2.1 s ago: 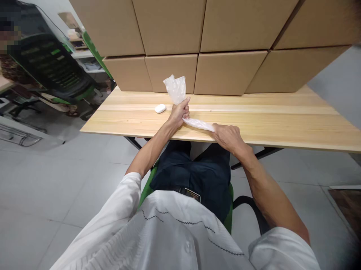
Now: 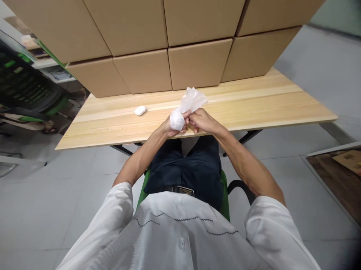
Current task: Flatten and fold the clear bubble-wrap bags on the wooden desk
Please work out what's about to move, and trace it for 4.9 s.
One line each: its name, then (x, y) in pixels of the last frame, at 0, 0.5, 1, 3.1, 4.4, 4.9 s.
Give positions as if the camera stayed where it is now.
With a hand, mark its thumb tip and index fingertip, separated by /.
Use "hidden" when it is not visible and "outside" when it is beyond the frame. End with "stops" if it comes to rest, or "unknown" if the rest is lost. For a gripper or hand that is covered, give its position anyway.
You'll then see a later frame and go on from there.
left hand: (199, 106)/(186, 119) (190, 101)/(184, 110) (186, 107)/(183, 110) (190, 108)/(179, 111) (187, 106)/(172, 92) (173, 96)/(172, 99)
right hand: (184, 116)/(188, 122) (186, 113)/(183, 115) (185, 114)/(182, 114) (188, 114)/(187, 120) (188, 112)/(187, 112) (197, 105)/(195, 108)

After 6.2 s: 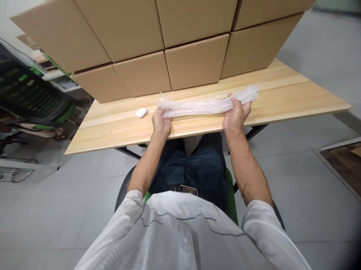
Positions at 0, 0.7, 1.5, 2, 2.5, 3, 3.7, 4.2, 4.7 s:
clear bubble-wrap bag: (206, 106) (208, 114) (201, 110) (197, 111) (201, 112) (195, 111) (201, 112) (202, 114) (202, 111)
left hand: (166, 107)/(162, 101) (178, 115)/(172, 117) (163, 100)/(164, 107) (160, 95)/(160, 103) (169, 97)/(167, 105) (156, 95)/(158, 103) (187, 121)/(190, 118) (188, 129)/(188, 116) (160, 114)/(172, 112)
right hand: (235, 93)/(234, 91) (238, 90)/(235, 93) (240, 93)/(239, 87) (253, 88)/(251, 91) (176, 120)/(172, 119) (200, 115)/(204, 105) (209, 119)/(208, 115) (212, 131)/(214, 122) (216, 114)/(223, 121)

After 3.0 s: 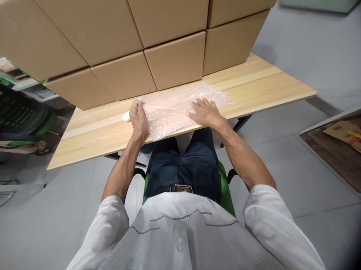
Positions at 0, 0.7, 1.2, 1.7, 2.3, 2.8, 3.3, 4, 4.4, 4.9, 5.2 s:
clear bubble-wrap bag: (182, 110) (188, 111) (189, 112) (188, 110) (185, 109) (183, 110) (182, 110) (184, 110) (184, 110) (183, 111) (177, 110)
left hand: (140, 97)/(144, 105) (175, 121)/(178, 117) (176, 128)/(176, 116) (145, 117)/(159, 113) (155, 120)/(151, 104) (154, 115)/(151, 120) (163, 133)/(157, 134) (152, 130)/(151, 132) (150, 131)/(151, 132) (148, 132)/(150, 131) (135, 124)/(130, 115)
right hand: (187, 113)/(190, 103) (196, 116)/(195, 113) (200, 128)/(201, 119) (201, 111)/(209, 117) (198, 108)/(203, 114) (184, 114)/(178, 111) (213, 109)/(207, 113) (220, 118)/(212, 116) (219, 119)/(213, 117) (219, 120)/(213, 115) (212, 128)/(209, 119)

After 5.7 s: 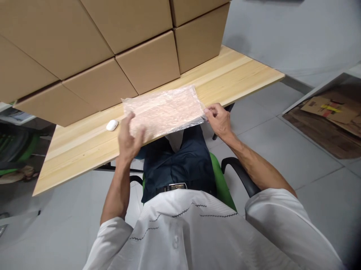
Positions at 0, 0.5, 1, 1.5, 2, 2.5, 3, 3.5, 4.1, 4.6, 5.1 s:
clear bubble-wrap bag: (162, 112) (159, 113) (160, 112) (163, 112) (169, 114) (170, 112) (170, 112) (171, 113) (174, 112) (176, 112) (173, 108)
left hand: (144, 129)/(134, 114) (169, 131)/(175, 124) (169, 132)/(175, 125) (170, 132)/(176, 126) (174, 136)/(179, 132) (172, 136)/(176, 136) (173, 136)/(176, 136) (174, 137)/(176, 138) (160, 123)/(157, 113) (163, 133)/(157, 120) (165, 133)/(162, 124)
right hand: (203, 110)/(205, 111) (198, 117)/(197, 113) (198, 116)/(199, 114) (200, 120)/(200, 116) (204, 113)/(204, 109) (206, 115)/(202, 112) (197, 108)/(193, 104) (180, 110)/(179, 101) (183, 106)/(182, 98) (183, 104)/(181, 95) (189, 114)/(182, 107)

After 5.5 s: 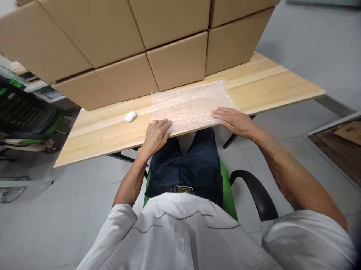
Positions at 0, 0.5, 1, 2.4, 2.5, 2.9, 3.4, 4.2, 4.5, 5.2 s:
clear bubble-wrap bag: (191, 107) (200, 105) (206, 107) (191, 105) (185, 106) (183, 112) (184, 106) stops
left hand: (169, 131)/(172, 124) (179, 139)/(184, 136) (179, 136)/(177, 118) (162, 117)/(158, 100) (179, 134)/(179, 116) (174, 133)/(180, 132) (171, 109)/(168, 116) (173, 102)/(171, 102) (173, 103)/(168, 100) (164, 110)/(164, 113)
right hand: (218, 122)/(207, 117) (219, 121)/(209, 105) (218, 125)/(205, 122) (201, 124)/(197, 125) (193, 129)/(190, 127) (217, 125)/(206, 117) (223, 119)/(214, 119) (228, 109)/(226, 105) (229, 110)/(226, 106) (231, 111)/(228, 107)

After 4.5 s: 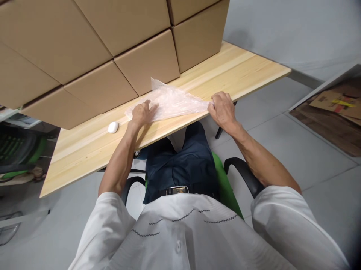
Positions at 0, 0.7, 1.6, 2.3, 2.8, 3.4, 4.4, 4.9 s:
left hand: (155, 105)/(150, 103) (147, 114)/(148, 117) (176, 121)/(176, 110) (176, 121)/(175, 110) (175, 120)/(173, 110) (162, 122)/(160, 113) (157, 123)/(156, 116) (153, 124)/(150, 115)
right hand: (209, 103)/(207, 99) (212, 103)/(209, 100) (212, 102)/(208, 99) (177, 120)/(175, 107) (187, 118)/(186, 106) (190, 119)/(188, 106) (156, 112)/(157, 107) (163, 109)/(164, 101)

